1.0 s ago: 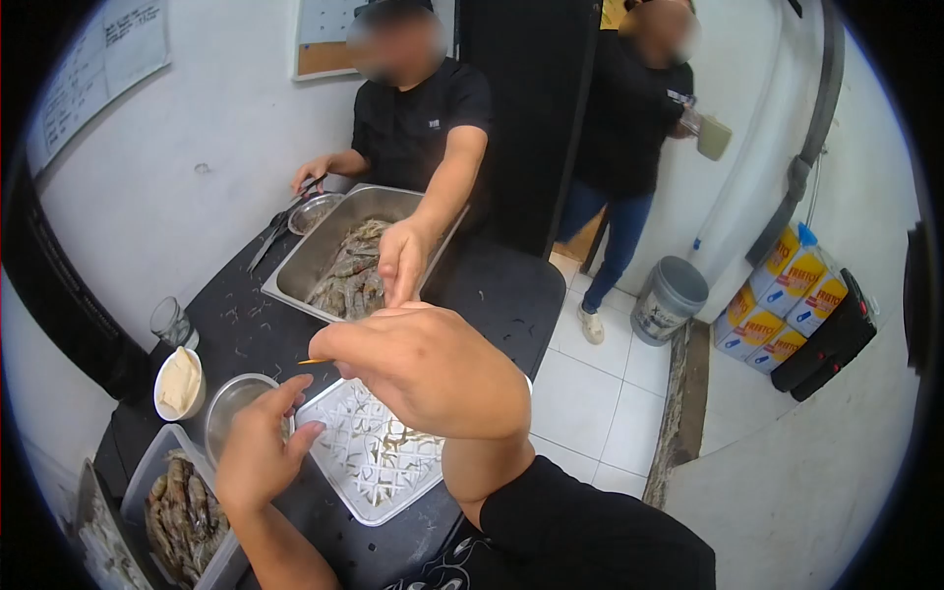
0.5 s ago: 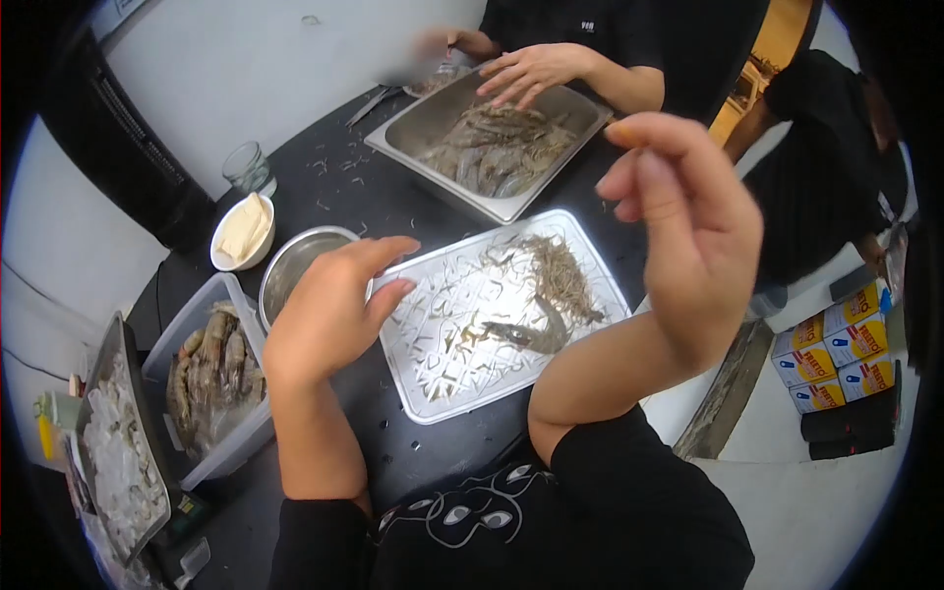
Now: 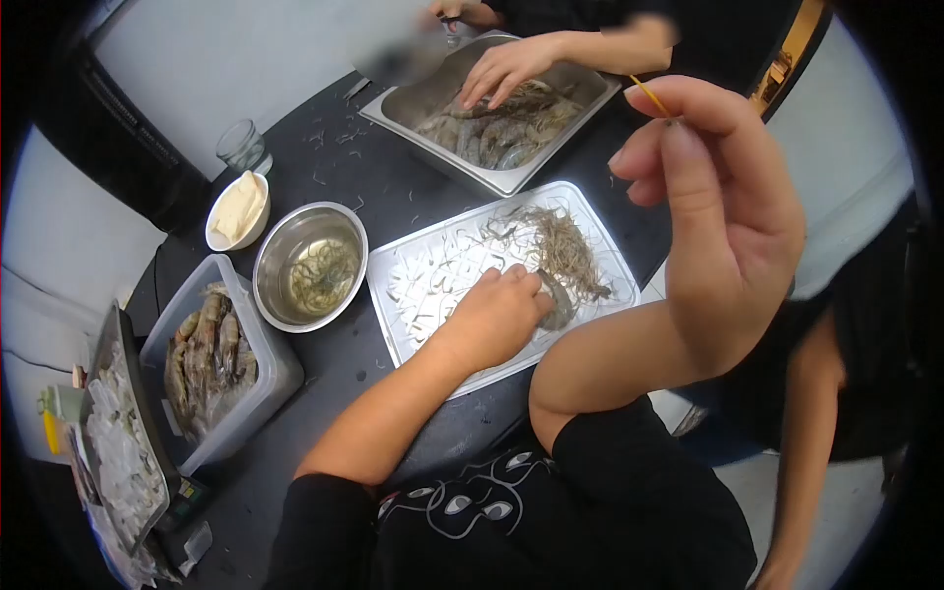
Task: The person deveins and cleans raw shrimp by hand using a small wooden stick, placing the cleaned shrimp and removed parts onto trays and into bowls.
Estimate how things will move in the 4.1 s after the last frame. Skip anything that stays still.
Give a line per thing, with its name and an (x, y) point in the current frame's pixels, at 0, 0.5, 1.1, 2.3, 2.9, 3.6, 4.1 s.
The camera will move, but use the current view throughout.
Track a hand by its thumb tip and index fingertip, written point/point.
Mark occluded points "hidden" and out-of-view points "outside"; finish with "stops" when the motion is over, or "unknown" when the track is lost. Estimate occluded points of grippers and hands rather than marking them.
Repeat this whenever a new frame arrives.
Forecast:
small wooden stick: (651, 97) (600, 95) (415, 169) (352, 225) hidden hidden hidden
raw grey shrimp: (559, 305) (484, 216) (328, 203) (294, 215) (214, 235) (195, 249) (176, 259)
left hand: (523, 319)/(537, 309) (481, 246)/(499, 226) (311, 185)/(384, 214) (309, 169)/(398, 188) (253, 205)/(341, 200) (244, 231)/(335, 199) (241, 226)/(331, 201)
right hand: (678, 129)/(648, 82) (637, 117)/(599, 89) (453, 157)/(438, 156) (380, 214)/(372, 212) (349, 200)/(313, 187) (327, 224)/(279, 200) (320, 223)/(281, 198)

